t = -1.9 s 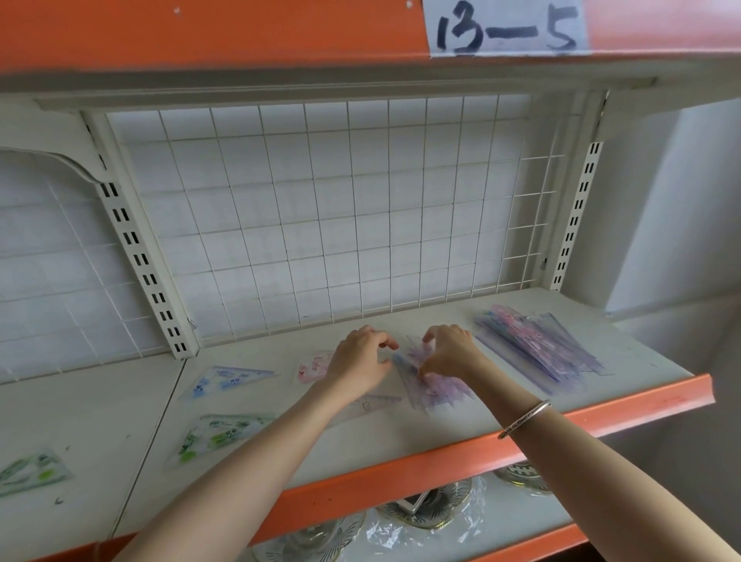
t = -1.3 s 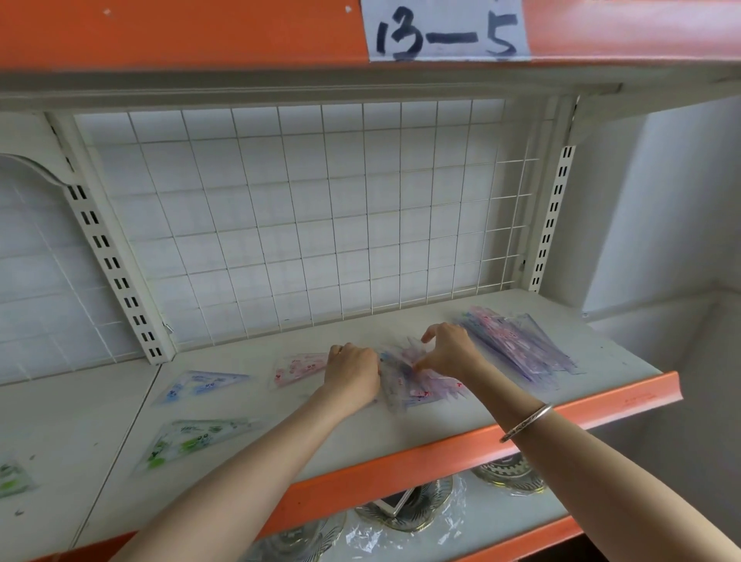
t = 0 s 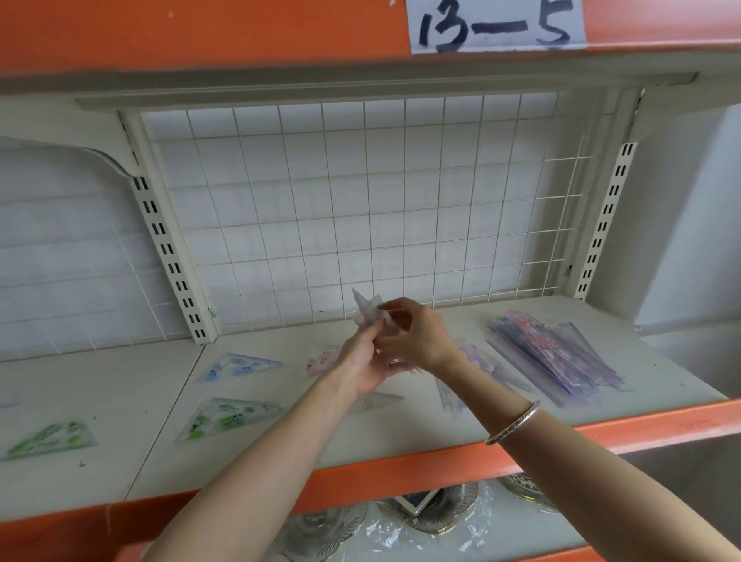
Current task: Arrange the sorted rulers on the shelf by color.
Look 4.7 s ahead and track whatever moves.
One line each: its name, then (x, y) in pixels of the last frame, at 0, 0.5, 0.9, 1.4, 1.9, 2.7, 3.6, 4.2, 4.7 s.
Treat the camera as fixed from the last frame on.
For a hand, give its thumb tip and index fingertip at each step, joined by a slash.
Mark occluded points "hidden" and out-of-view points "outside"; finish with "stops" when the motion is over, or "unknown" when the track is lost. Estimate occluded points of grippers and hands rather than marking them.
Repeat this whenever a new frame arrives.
bunch of clear pink and purple triangle rulers: (380, 329) (313, 345) (291, 343) (289, 338) (291, 343) (278, 345) (276, 344) (275, 342) (271, 349)
clear purple triangle ruler: hidden hidden hidden hidden hidden hidden (311, 321) (331, 326) (330, 328)
left hand: (385, 318)/(404, 315) (327, 334)/(327, 319) (293, 335)/(310, 324) (297, 328)/(308, 323) (295, 337)/(308, 323) (288, 332)/(295, 326) (289, 334)/(296, 323) (293, 338)/(300, 329) (290, 334)/(294, 336)
right hand: (379, 339)/(380, 307) (324, 345)/(329, 337) (310, 346)/(311, 338) (310, 341)/(318, 333) (311, 341)/(313, 334) (314, 340)/(317, 333) (312, 339)/(323, 333) (321, 332)/(324, 329) (336, 322)/(336, 319)

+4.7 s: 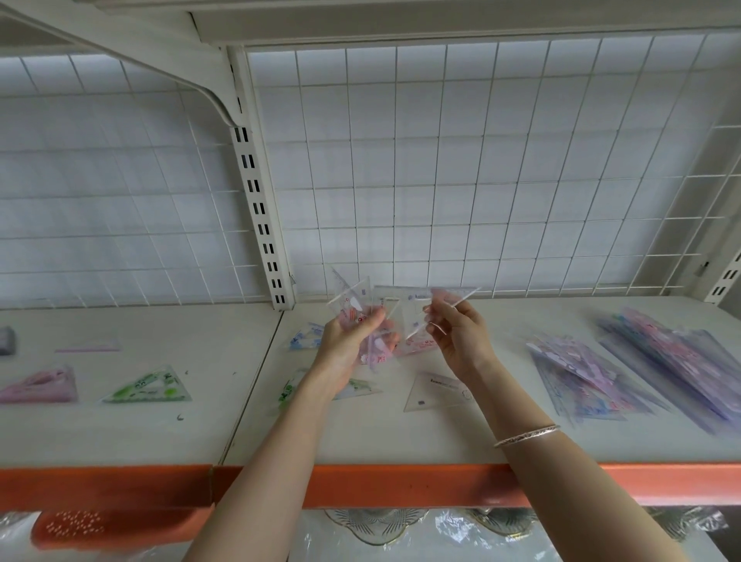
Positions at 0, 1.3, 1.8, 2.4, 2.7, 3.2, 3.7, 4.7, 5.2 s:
bunch of clear pink and purple triangle rulers: (366, 324) (359, 321) (343, 321) (365, 320) (366, 322) (361, 319) (361, 321) (375, 333) (377, 323)
clear purple triangle ruler: (426, 308) (407, 326) (419, 306) (416, 312) (410, 314) (409, 308) (409, 339) (438, 389) (436, 392)
left hand: (385, 311)/(387, 312) (376, 308)/(363, 298) (359, 293)/(364, 296) (396, 326)/(398, 315) (396, 323)/(398, 299) (385, 313)/(386, 295) (391, 326)/(397, 316) (381, 316)/(400, 317) (386, 315)/(396, 309)
right hand: (433, 303)/(434, 298) (407, 320)/(404, 317) (432, 301)/(435, 287) (419, 308)/(425, 296) (408, 316)/(415, 303) (427, 313)/(448, 270) (427, 349)/(419, 318) (439, 381)/(435, 357) (407, 361)/(416, 360)

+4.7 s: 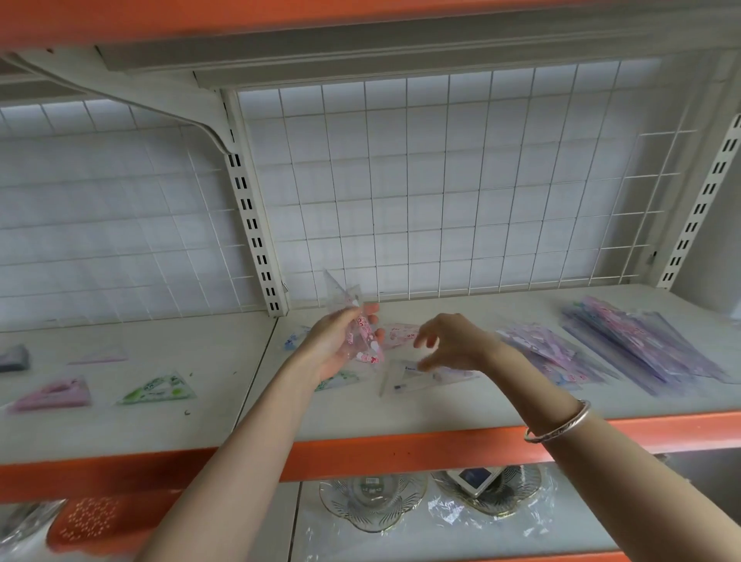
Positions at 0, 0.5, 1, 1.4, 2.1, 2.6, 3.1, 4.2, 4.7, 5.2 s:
bunch of clear pink and purple triangle rulers: (359, 327) (360, 317) (345, 321) (338, 309) (342, 302) (346, 307) (330, 296) (358, 324) hidden hidden
pink patterned triangle ruler: hidden hidden (385, 325) (391, 322) (394, 329) (391, 337) (394, 336) (394, 336) hidden hidden
clear purple triangle ruler: hidden hidden hidden hidden hidden hidden (363, 299) (415, 368) (413, 376) (453, 375)
pink patterned triangle ruler: hidden hidden hidden hidden hidden hidden hidden hidden (374, 325) (388, 332)
left hand: (363, 312)/(380, 312) (367, 309)/(376, 305) (374, 328)/(372, 324) (365, 310)/(361, 307) (351, 295)/(357, 299) (359, 304)/(366, 307) (362, 303)/(359, 305) (358, 295)/(371, 329) (356, 296)/(387, 332) (397, 336)/(379, 324)
right hand: (417, 366)/(414, 346) (387, 349)/(395, 347) (397, 316)/(405, 304) (408, 321)/(414, 303) (406, 333)/(403, 306) (412, 330)/(399, 319) (380, 298)/(384, 298) (414, 369)/(403, 339) (423, 385)/(416, 363) (408, 328)/(407, 319)

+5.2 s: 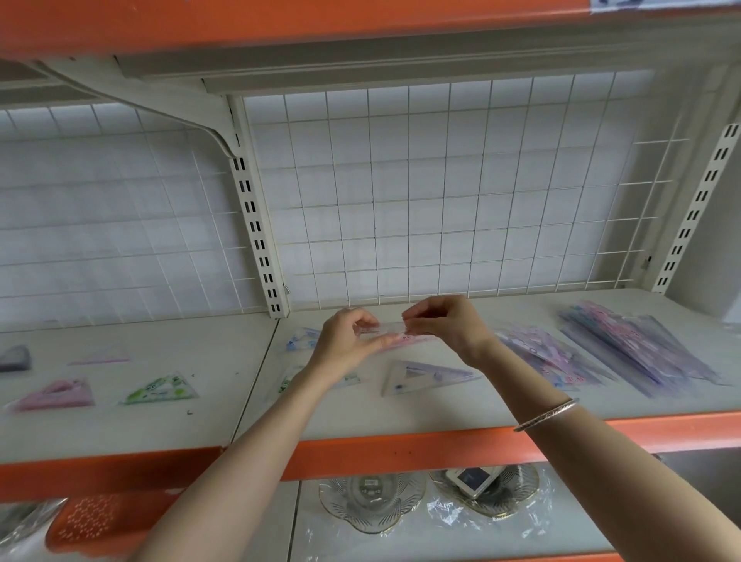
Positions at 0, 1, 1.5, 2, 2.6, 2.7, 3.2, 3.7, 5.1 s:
bunch of clear purple patterned triangle rulers: hidden (537, 367) (528, 360) (529, 357) (518, 347) (515, 344) (512, 325) (469, 305) (355, 324)
left hand: (398, 338)/(380, 326) (465, 363)/(458, 336) (510, 332)/(492, 312) (517, 322)/(490, 309) (492, 335)/(486, 313) (492, 334)/(487, 310) (502, 324)/(465, 300) (487, 296)/(498, 292) (392, 327)/(389, 313)
right hand: (409, 330)/(408, 321) (523, 338)/(521, 323) (533, 354)/(531, 339) (540, 346)/(525, 339) (507, 332)/(528, 314) (521, 326)/(539, 314) (529, 331)/(522, 314) (479, 319)/(477, 293) (410, 315)/(403, 302)

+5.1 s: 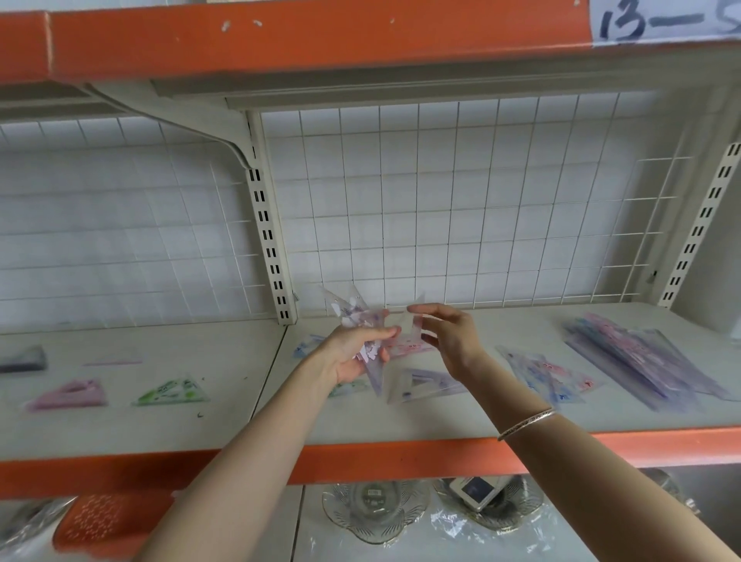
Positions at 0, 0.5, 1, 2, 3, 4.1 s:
bunch of clear purple patterned triangle rulers: (364, 331) (366, 326) (375, 319) (411, 309) (446, 312) (455, 300)
pale clear triangle ruler: (405, 324) (401, 310) (408, 301) (461, 305) (507, 326) (513, 332)
left hand: (399, 335)/(397, 321) (402, 328)/(392, 310) (411, 324)/(397, 299) (444, 317)/(435, 299) (459, 314)/(462, 306) (464, 309)/(461, 305)
right hand: (417, 324)/(410, 311) (420, 332)/(419, 319) (428, 328)/(429, 320) (466, 310)/(459, 298) (497, 337)/(495, 309) (512, 348)/(499, 324)

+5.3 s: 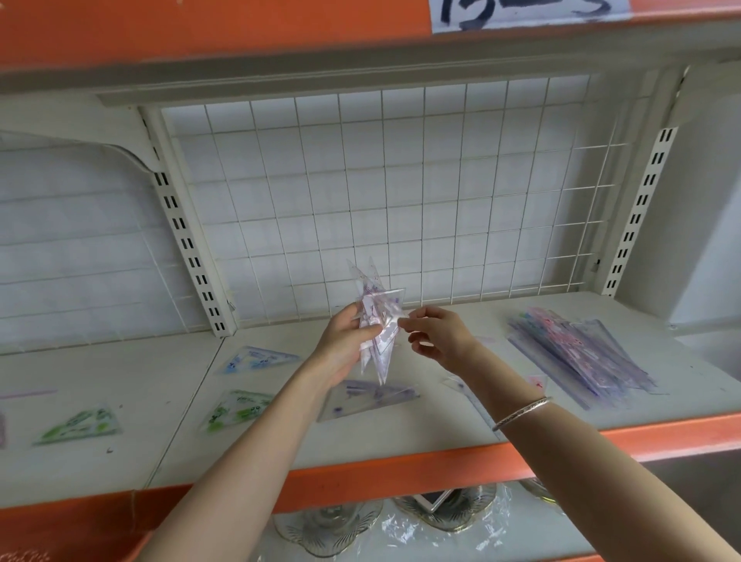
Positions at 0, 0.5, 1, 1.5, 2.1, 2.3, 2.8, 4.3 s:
bunch of clear purple patterned triangle rulers: (377, 322) (350, 336) (330, 321) (351, 312) (325, 322) (309, 310) (281, 310) (300, 318)
pink patterned triangle ruler: hidden (363, 326) (377, 293) (366, 296) (357, 310) (354, 307) (344, 350) (345, 353)
left hand: (380, 333)/(386, 309) (352, 335)/(356, 318) (336, 325)/(345, 320) (366, 323)/(362, 312) (339, 320)/(339, 316) (320, 325)/(322, 314) (280, 328)/(293, 307) (307, 334)/(313, 314)
right hand: (398, 326)/(413, 323) (382, 333)/(388, 330) (401, 308)/(405, 308) (377, 302)/(376, 307) (378, 320)/(373, 296) (380, 320)/(377, 302) (366, 349)/(362, 327) (360, 298)/(360, 297)

